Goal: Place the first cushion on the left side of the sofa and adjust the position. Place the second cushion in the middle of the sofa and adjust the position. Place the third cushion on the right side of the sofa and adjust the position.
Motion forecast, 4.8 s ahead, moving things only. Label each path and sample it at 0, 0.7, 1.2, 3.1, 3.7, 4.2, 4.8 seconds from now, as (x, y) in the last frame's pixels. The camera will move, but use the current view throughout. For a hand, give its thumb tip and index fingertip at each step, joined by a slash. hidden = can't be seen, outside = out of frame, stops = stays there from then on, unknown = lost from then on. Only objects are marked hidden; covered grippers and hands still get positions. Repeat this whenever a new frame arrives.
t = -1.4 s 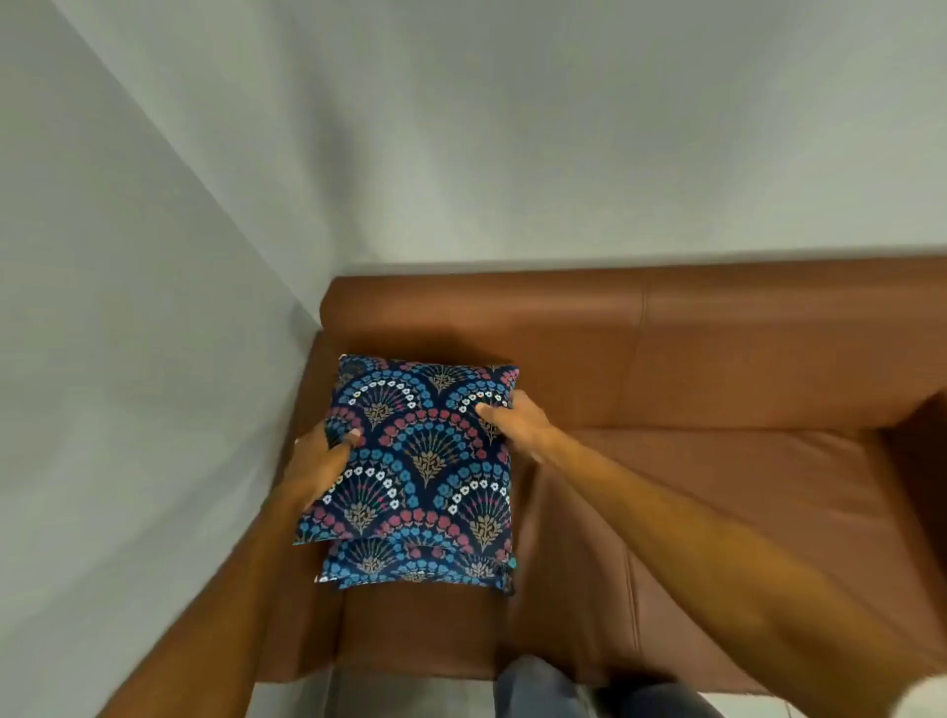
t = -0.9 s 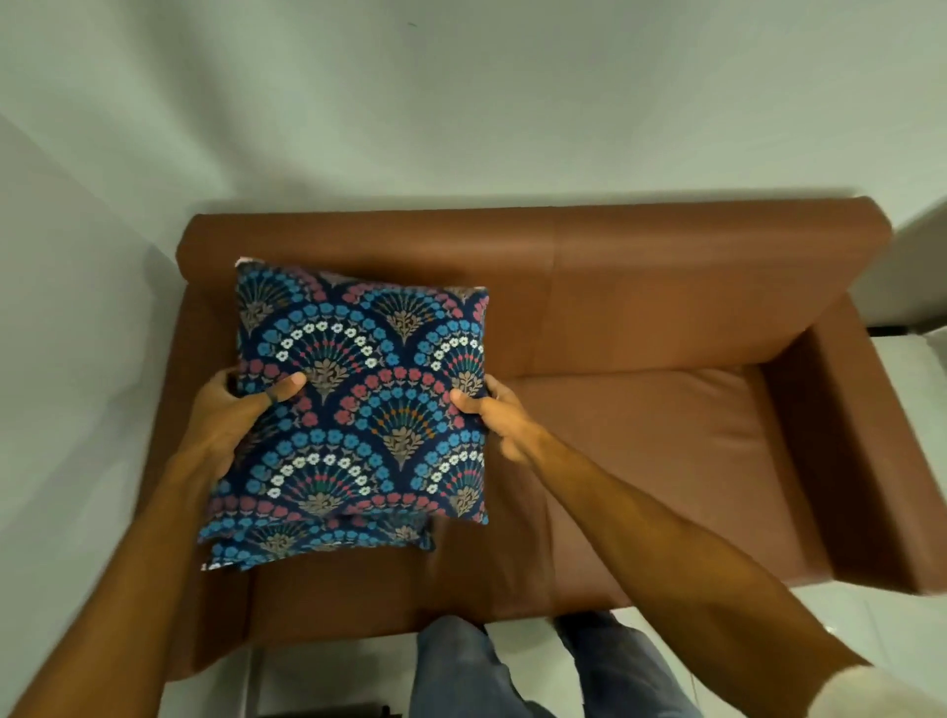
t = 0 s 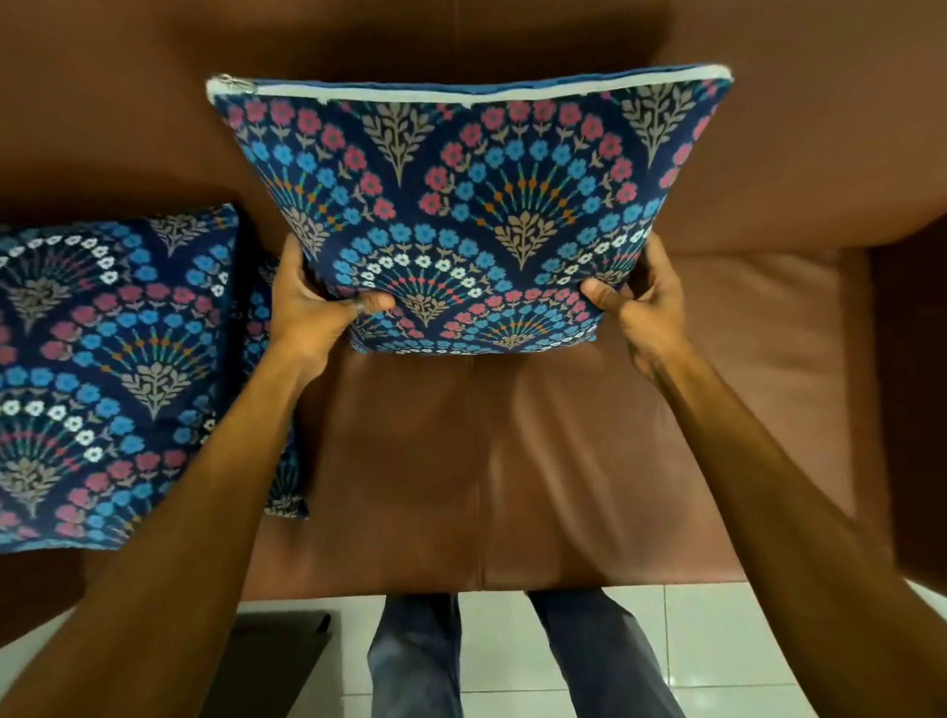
blue floral patterned cushion: (473, 219) (504, 229) stops
blue floral patterned cushion: (101, 378) (101, 378) (107, 385) (613, 353) stops
blue floral patterned cushion: (271, 363) (271, 363) (271, 363) (271, 363) (98, 380) (108, 268) (98, 257)
left hand: (389, 309)/(335, 233) (71, 282)/(35, 279) outside (199, 419)/(199, 418) (53, 347)/(38, 333) outside outside
right hand: (586, 298)/(612, 242) (433, 348)/(444, 353) (106, 370)/(194, 334) (413, 422)/(408, 425) (192, 388)/(238, 353) (209, 253)/(289, 230) (264, 242)/(253, 250)

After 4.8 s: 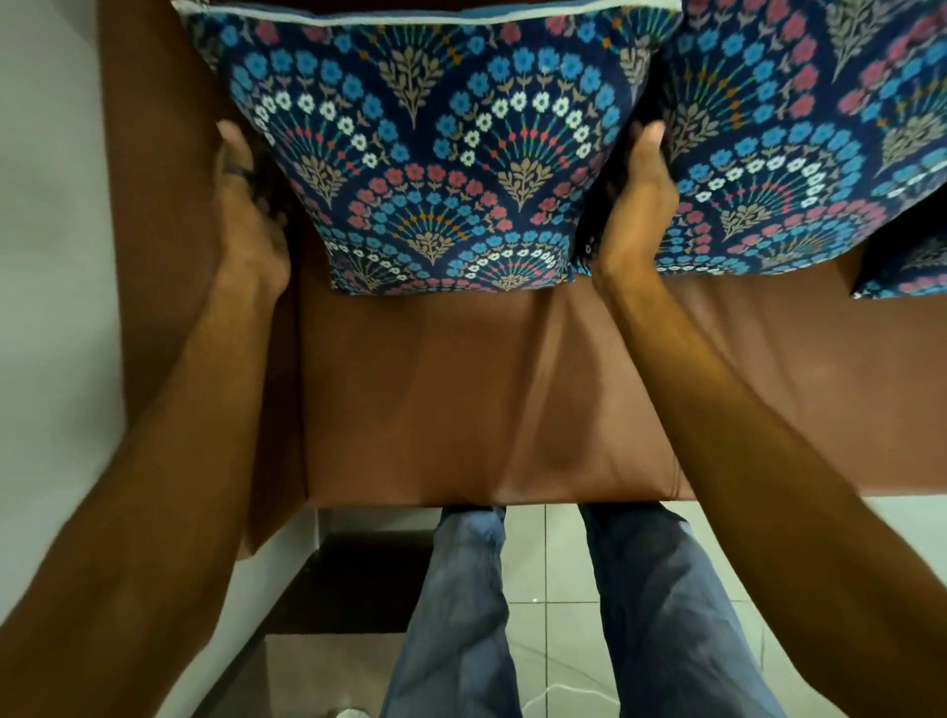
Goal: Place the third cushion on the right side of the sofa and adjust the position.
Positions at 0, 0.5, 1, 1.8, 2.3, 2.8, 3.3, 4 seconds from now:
blue floral patterned cushion: (784, 148) (784, 148) (784, 148) (784, 148) (754, 124) (744, 121) (710, 127) (710, 127)
blue floral patterned cushion: (910, 259) (910, 259) (910, 259) (910, 259) (910, 259) (910, 259) (910, 259) outside
blue floral patterned cushion: (436, 155) (438, 167) (372, 150) (394, 162) stops
left hand: (240, 128)/(276, 140) (367, 201)/(326, 162) (326, 227)/(260, 182) (311, 241)/(285, 267) (703, 250)/(601, 167) (717, 242)/(652, 151) (695, 278)/(660, 265) outside
right hand: (634, 137)/(589, 150) (520, 212)/(552, 175) (470, 255)/(514, 188) (572, 234)/(597, 204) (807, 257)/(899, 211) (826, 241)/(906, 170) outside outside

